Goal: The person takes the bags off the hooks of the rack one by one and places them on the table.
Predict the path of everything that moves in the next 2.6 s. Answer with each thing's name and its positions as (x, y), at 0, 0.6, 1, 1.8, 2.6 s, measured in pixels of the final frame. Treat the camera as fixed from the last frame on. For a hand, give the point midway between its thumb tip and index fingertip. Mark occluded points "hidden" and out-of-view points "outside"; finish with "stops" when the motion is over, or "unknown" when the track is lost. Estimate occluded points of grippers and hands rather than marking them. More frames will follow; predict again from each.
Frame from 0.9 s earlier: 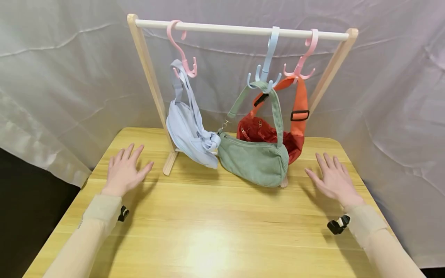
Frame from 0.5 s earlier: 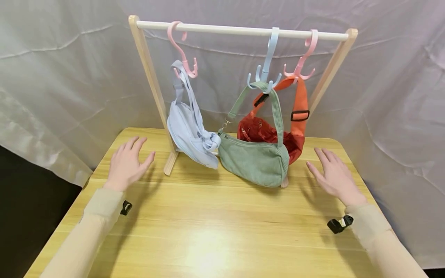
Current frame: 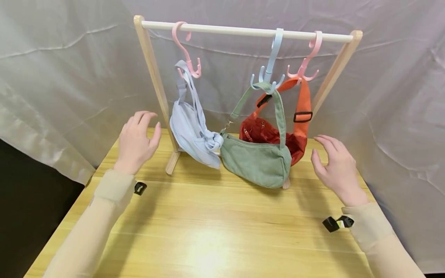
light blue shoulder bag: (193, 136) (193, 136) (193, 136) (196, 136) (202, 140)
left hand: (159, 120) (170, 75) (178, 61) (187, 64) (200, 68)
right hand: (315, 144) (279, 135) (252, 128) (218, 112) (208, 82)

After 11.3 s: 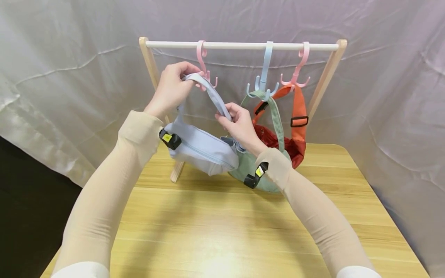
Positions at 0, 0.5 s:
left hand: (203, 75) (200, 63)

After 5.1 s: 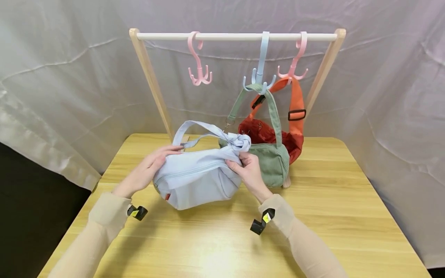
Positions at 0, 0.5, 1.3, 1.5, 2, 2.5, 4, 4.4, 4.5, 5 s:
light blue shoulder bag: (198, 177) (200, 178) (197, 179) (197, 180) (198, 179) (199, 176) (196, 177) (190, 178) (186, 180) (171, 193)
left hand: (176, 154) (180, 178) (171, 174) (169, 172) (166, 166) (166, 161) (164, 159) (160, 159) (158, 163) (149, 177)
right hand: (231, 164) (231, 155) (229, 158) (228, 161) (235, 160) (240, 155) (229, 151) (216, 162) (212, 165) (197, 176)

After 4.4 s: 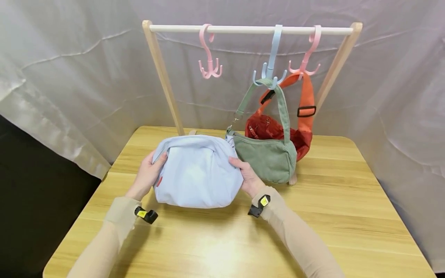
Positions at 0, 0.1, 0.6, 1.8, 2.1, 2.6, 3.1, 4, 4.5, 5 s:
light blue shoulder bag: (197, 171) (194, 174) (178, 186) (160, 191) (162, 189) (167, 188) stops
left hand: (168, 152) (167, 155) (157, 169) (140, 177) (143, 173) (148, 172) (164, 167) stops
right hand: (223, 156) (219, 159) (204, 170) (184, 185) (189, 181) (199, 182) stops

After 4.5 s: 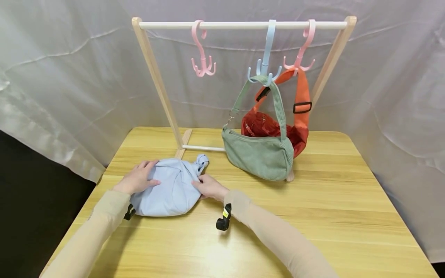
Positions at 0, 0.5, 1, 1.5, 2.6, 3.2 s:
left hand: (161, 171) (161, 171) (159, 165) (179, 151) (230, 98) (246, 69)
right hand: (192, 185) (193, 183) (200, 183) (209, 180) (266, 121) (282, 90)

